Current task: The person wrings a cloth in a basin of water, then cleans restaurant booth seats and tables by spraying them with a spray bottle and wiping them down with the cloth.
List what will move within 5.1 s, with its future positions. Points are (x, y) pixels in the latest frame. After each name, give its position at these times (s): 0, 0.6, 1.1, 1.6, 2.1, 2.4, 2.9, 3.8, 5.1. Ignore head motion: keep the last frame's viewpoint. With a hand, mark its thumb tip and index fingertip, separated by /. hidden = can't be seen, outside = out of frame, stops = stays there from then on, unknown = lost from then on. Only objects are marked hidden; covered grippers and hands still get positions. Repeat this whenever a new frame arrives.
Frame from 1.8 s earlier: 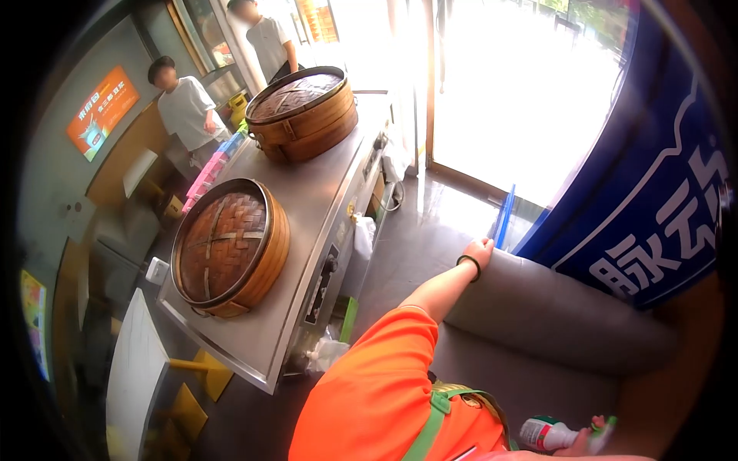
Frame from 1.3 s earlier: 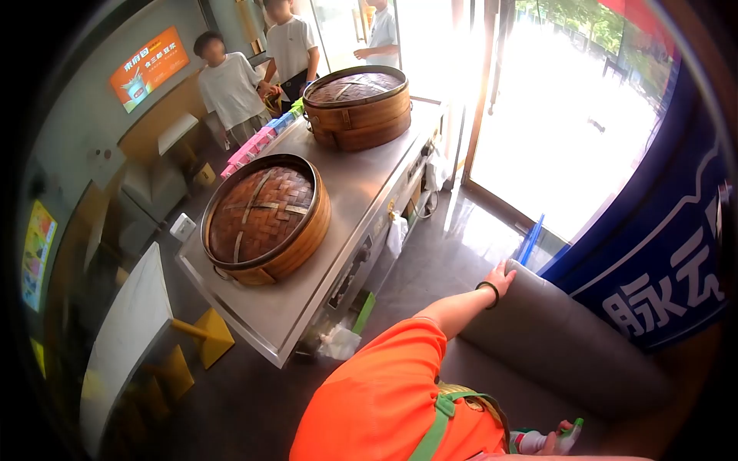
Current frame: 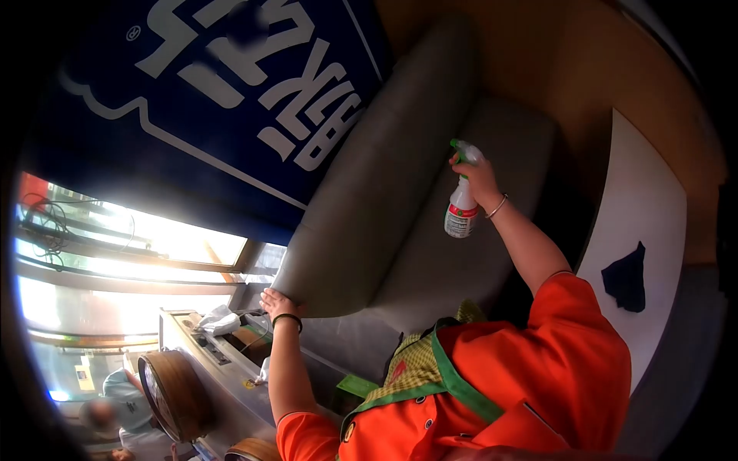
white spray bottle with green nozzle: (464, 199) (497, 129) (505, 106) (514, 152) (494, 214) (455, 245) (400, 321) (405, 345) (449, 307)
left hand: (306, 305)/(264, 288) (304, 306)/(262, 290) (304, 307)/(260, 291) (301, 310)/(259, 293) (302, 306)/(262, 287) (297, 313)/(262, 292) (264, 378)/(232, 369) (275, 414)/(243, 407) (281, 397)/(245, 383)
right hand: (455, 166)/(456, 165) (495, 97)/(494, 94) (506, 69)/(506, 70) (507, 116)/(508, 118) (485, 185)/(485, 183) (444, 215)/(445, 212) (375, 302)/(374, 299) (383, 342)/(384, 336) (437, 287)/(437, 284)

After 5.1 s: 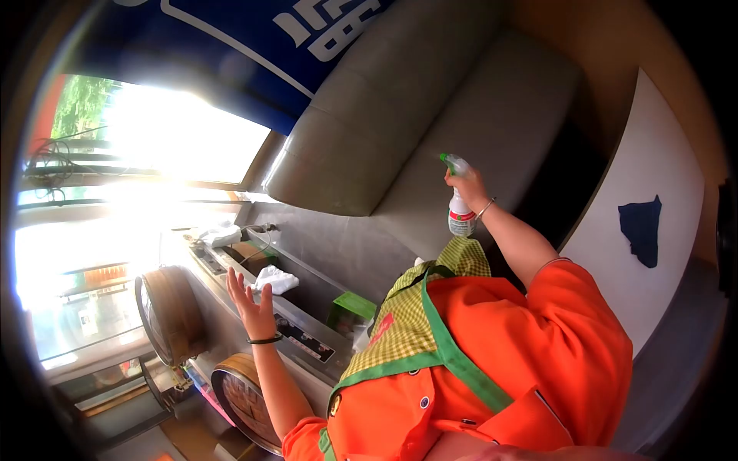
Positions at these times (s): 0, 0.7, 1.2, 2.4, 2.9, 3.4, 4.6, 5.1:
white spray bottle with green nozzle: (460, 203) (513, 133) (538, 79) (565, 84) (589, 103) (592, 104) (525, 149) (462, 189)
left hand: (267, 286)/(230, 268) (284, 205)/(250, 181) (363, 129)/(332, 83) (387, 157)/(347, 117) (372, 185)/(337, 147) (364, 205)/(327, 171) (441, 188)/(443, 156) (478, 169)/(475, 153)
right hand: (449, 179)/(449, 177) (507, 103)/(507, 103) (537, 58)/(535, 56) (567, 63)/(565, 62) (594, 80)/(593, 80) (599, 77)/(598, 81) (514, 119)/(528, 119) (482, 233)/(502, 200)

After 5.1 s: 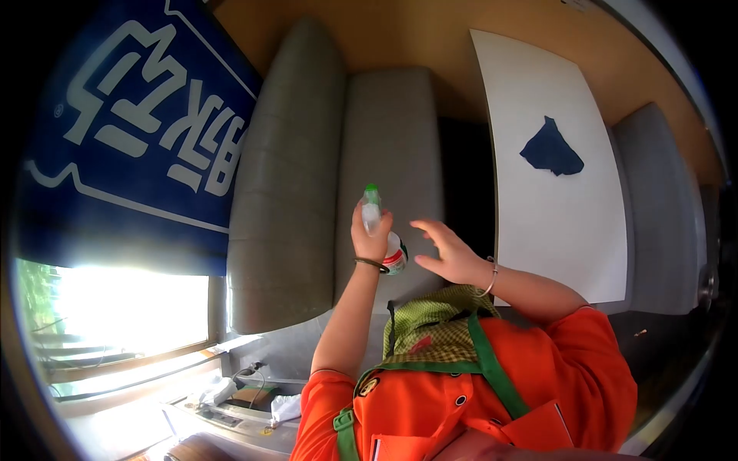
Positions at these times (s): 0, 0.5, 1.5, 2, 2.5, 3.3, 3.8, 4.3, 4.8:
white spray bottle with green nozzle: (384, 237) (416, 194) (372, 244) (358, 293) (372, 294) (403, 255) (420, 303) (433, 340) (417, 362)
left hand: (386, 214)/(377, 203) (416, 157)/(409, 157) (362, 207)/(354, 208) (357, 268)/(347, 266) (374, 271)/(363, 268) (411, 243)/(403, 238) (424, 292)/(415, 286) (435, 329)/(425, 327) (407, 345)/(401, 345)
right hand: (419, 259)/(418, 224) (542, 255)/(541, 242) (542, 281)/(540, 272) (524, 296)/(521, 287) (516, 303)/(513, 293) (540, 321)/(539, 312) (561, 323)/(560, 314) (577, 318)/(575, 310) (568, 306)/(565, 299)

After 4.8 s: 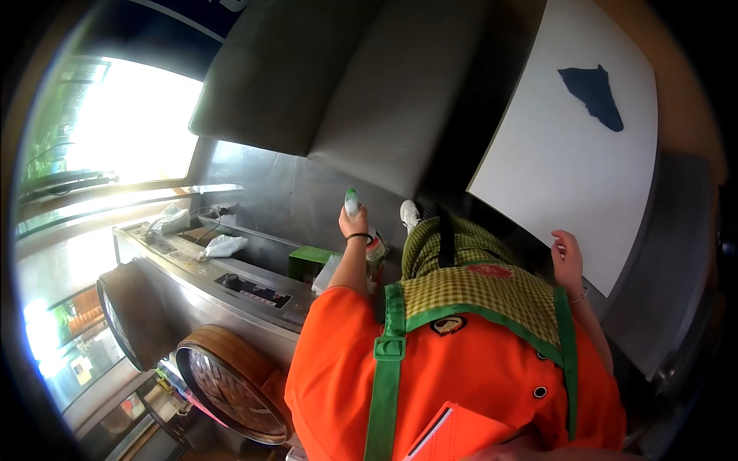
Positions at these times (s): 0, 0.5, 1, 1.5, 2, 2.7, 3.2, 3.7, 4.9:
white spray bottle with green nozzle: (363, 230) (340, 209) (361, 181) (362, 140) (526, 63) (604, 126) stops
dark blue cloth: (593, 95) (593, 95) (593, 95) (593, 95) (594, 96) (532, 211) (534, 130) (559, 43) (533, 87)
left hand: (360, 207)/(354, 206) (334, 183)/(328, 185) (365, 166)/(358, 164) (366, 116)/(359, 113) (544, 57)/(528, 38) (591, 128)/(598, 100) (333, 73)/(334, 62) outside (252, 52)/(250, 40)

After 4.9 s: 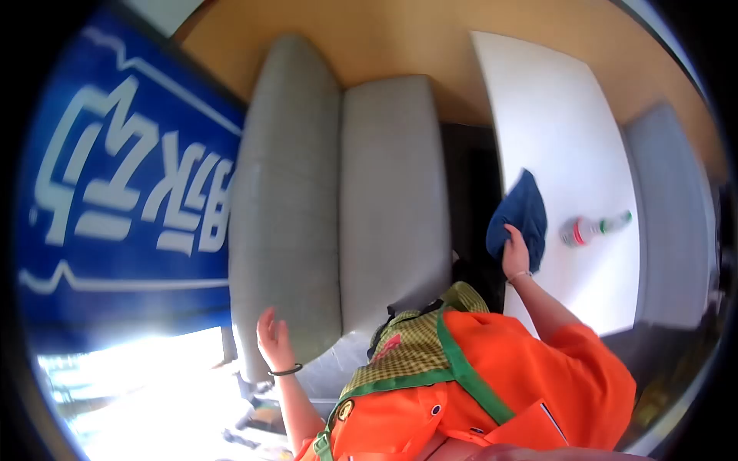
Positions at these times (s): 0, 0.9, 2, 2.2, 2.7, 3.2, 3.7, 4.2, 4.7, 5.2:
dark blue cloth: (518, 221) (238, 311) (219, 260) (221, 260) (224, 244) (236, 227) (267, 64) (278, 40) (281, 75) (291, 95)
left hand: (280, 323)/(269, 310) (231, 367)/(221, 373) (233, 370)/(230, 361) (237, 367)/(239, 360) (243, 383)/(244, 375) (231, 315)/(214, 318) (260, 204)/(228, 205) (265, 174)/(230, 173) stops
right hand: (510, 241)/(506, 226) (245, 315)/(235, 305) (222, 282)/(213, 282) (220, 281)/(211, 281) (222, 272)/(219, 270) (230, 249)/(235, 245) (257, 89)/(254, 91) (270, 50)/(268, 51) (279, 88)/(265, 80) (282, 110)/(275, 109)

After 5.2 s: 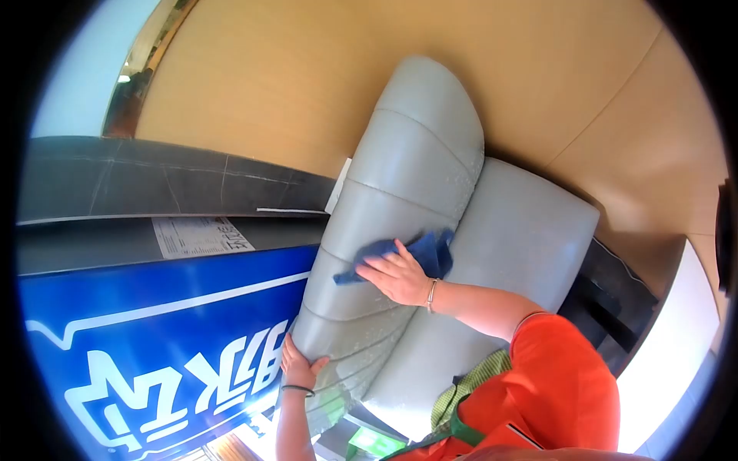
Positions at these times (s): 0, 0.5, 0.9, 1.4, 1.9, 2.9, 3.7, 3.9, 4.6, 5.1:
dark blue cloth: (401, 258) (430, 184) (360, 365) (301, 403) (303, 399) (302, 427) (330, 427) (349, 411) (349, 404) (360, 377)
left hand: (329, 363)/(285, 336) (328, 359)/(285, 334) (349, 366)/(296, 344) (269, 413)/(266, 404) (370, 460)/(366, 455) outside outside outside stops
right hand: (376, 283)/(365, 274) (429, 164)/(435, 147) (377, 349)/(350, 356) (254, 350)/(265, 335) (293, 393)/(272, 389) (303, 424)/(286, 428) (329, 427)/(324, 429) (349, 410)/(346, 413) (342, 406)/(340, 404) (354, 380)/(352, 375)

